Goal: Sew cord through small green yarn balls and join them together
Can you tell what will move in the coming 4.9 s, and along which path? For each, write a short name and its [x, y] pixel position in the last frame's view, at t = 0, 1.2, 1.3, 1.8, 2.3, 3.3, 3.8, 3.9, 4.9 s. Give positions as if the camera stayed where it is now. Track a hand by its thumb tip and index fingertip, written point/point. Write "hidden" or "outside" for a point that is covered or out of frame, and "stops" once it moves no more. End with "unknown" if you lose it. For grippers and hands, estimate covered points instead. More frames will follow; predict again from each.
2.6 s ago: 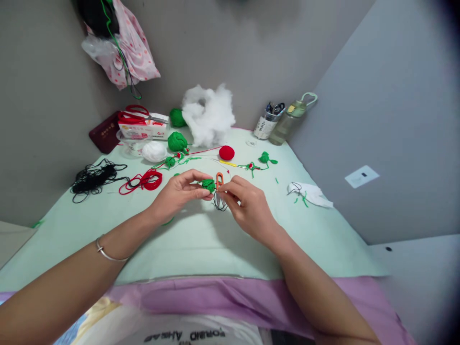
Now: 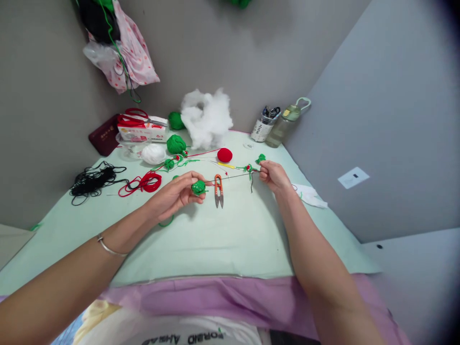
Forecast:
small green yarn ball cluster: [198, 188] [196, 177] [195, 177] [201, 189] [205, 193] stops
red thread snips: [218, 191] [216, 194] [211, 197] [225, 176] [226, 178] hidden hidden hidden [232, 210]
needle with black cord: [243, 174] [253, 178] stops
left hand: [199, 179]/[205, 180] [198, 175]/[202, 170] [197, 174]/[201, 171] [204, 187]/[207, 183] [208, 194]/[210, 190] [208, 197]/[213, 178] [210, 203]/[217, 182] [210, 203]/[217, 182] [209, 204]/[215, 177]
right hand: [259, 164]/[264, 166] [222, 194]/[221, 197] [221, 197]/[217, 200] [213, 186]/[212, 183] [217, 186]/[225, 188] [216, 186]/[218, 200] [213, 190]/[219, 201] [213, 190]/[220, 202] [220, 192]/[218, 197]

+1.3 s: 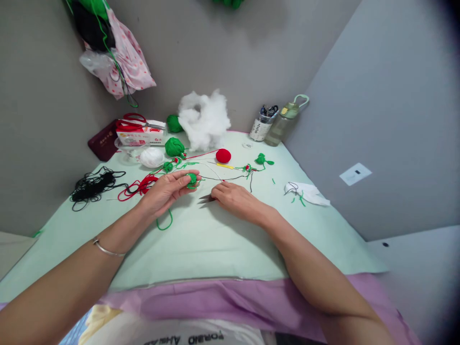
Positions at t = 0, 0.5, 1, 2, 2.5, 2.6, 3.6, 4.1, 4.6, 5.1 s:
small green yarn ball cluster: [192, 179] [198, 191] [202, 195] [204, 193] [206, 197] [206, 197] [204, 195] [205, 194] [172, 169] [165, 168]
red thread snips: [209, 198] [221, 177] [223, 178] hidden hidden hidden [231, 211] stops
needle with black cord: [237, 177] [237, 177] [237, 177] [237, 177] [237, 177] [237, 177] [237, 177] [237, 177] [222, 189] [220, 189]
left hand: [194, 176]/[198, 173] [201, 188]/[205, 185] [206, 196]/[208, 192] [206, 198]/[210, 179] [207, 204]/[214, 183] [208, 204]/[215, 183] [207, 205]/[212, 178] [209, 202]/[211, 176] [183, 173]/[183, 158] [194, 186]/[199, 183]
right hand: [220, 198]/[216, 201] [210, 187]/[209, 185] [215, 187]/[223, 189] [213, 187]/[216, 201] [211, 191]/[218, 203] [211, 191]/[218, 203] [217, 194]/[217, 198] [201, 201]/[206, 202] [248, 178]/[248, 183] [242, 174]/[243, 178]

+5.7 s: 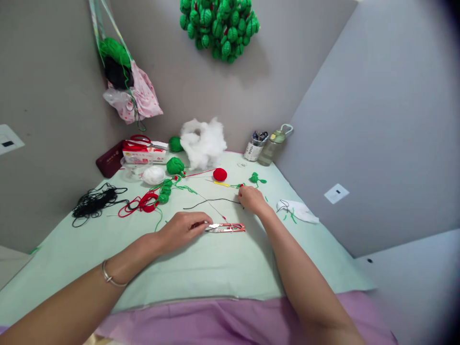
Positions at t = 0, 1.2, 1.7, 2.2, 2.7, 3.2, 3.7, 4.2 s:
small green yarn ball with tail: [163, 198] [163, 198] [160, 193] [184, 187] [195, 197] [195, 200] [203, 195] [198, 196]
needle with black cord: [217, 199] [228, 190] [247, 197] [239, 200] [215, 213] [213, 214] [211, 213] [208, 213]
left hand: [206, 224]/[210, 227] [203, 211]/[202, 218] [169, 198]/[167, 194] [182, 190]/[185, 183] [192, 194]/[197, 193] [194, 199]/[197, 194] [184, 184]/[181, 200] [196, 196]/[194, 192]
right hand: [242, 198]/[239, 198] [252, 169]/[252, 169] [265, 165]/[263, 167] [239, 177]/[238, 179] [212, 204]/[209, 209] [212, 207]/[208, 212] [209, 201]/[210, 205] [205, 203]/[206, 206]

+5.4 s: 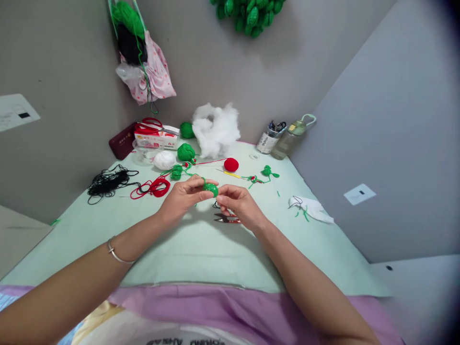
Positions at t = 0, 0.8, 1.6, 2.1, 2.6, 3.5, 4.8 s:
small green yarn ball with tail: [211, 190] [212, 195] [211, 193] [203, 195] [202, 196] [213, 202] [222, 183]
needle with black cord: [216, 204] [217, 204] [215, 203] [218, 205] [224, 199] [234, 188] [212, 190]
left hand: [215, 193]/[216, 187] [218, 198]/[218, 194] [216, 195]/[217, 191] [209, 202]/[207, 198] [212, 202]/[206, 203] [219, 197]/[213, 208] [215, 196]/[211, 195]
right hand: [216, 198]/[216, 197] [218, 204]/[212, 193] [214, 202]/[217, 204] [217, 195]/[215, 197] [209, 196]/[207, 199] [253, 164]/[257, 170] [220, 189]/[219, 181]

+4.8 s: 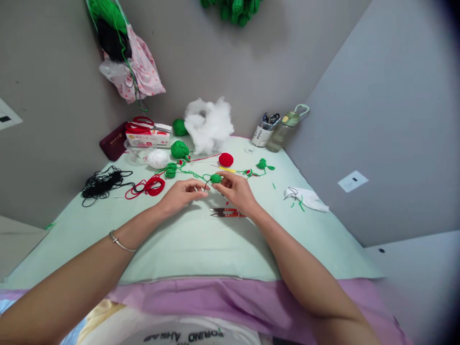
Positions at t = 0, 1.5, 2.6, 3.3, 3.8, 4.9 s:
small green yarn ball with tail: [216, 178] [212, 190] [208, 188] [209, 201] [211, 204] [205, 188]
needle with black cord: [206, 186] [203, 186] [198, 198] [241, 186] [242, 187] [253, 187]
left hand: [208, 192]/[205, 191] [203, 187]/[193, 187] [206, 190]/[210, 181] [208, 198]/[214, 196] [210, 206]/[215, 200] [207, 196]/[209, 185]
right hand: [214, 185]/[213, 177] [213, 195]/[225, 197] [213, 194]/[208, 184] [265, 156]/[262, 156] [263, 155]/[260, 158] [335, 181]/[312, 195]

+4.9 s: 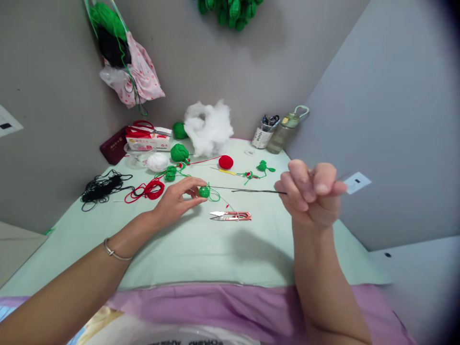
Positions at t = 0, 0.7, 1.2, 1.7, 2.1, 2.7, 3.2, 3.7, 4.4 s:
small green yarn ball with tail: [204, 192] [197, 181] [199, 182] [200, 184] [201, 186] [205, 191] [208, 196] [210, 203] [207, 193]
needle with black cord: [252, 191] [208, 185] [206, 190] [208, 190] [206, 196] [208, 201] [219, 199] [223, 203] [221, 205]
left hand: [207, 199]/[208, 188] [200, 187]/[194, 175] [201, 187]/[196, 176] [202, 189]/[198, 178] [204, 188]/[200, 183] [209, 196]/[205, 189] [213, 202]/[212, 197] [213, 209]/[215, 201] [209, 200]/[207, 189]
right hand: [336, 184]/[312, 199] [211, 195]/[207, 199] [208, 198]/[206, 201] [208, 197]/[206, 202] [207, 197]/[206, 199] [209, 195]/[214, 192] [215, 188]/[215, 191] [226, 175]/[229, 182] [220, 189]/[222, 193]

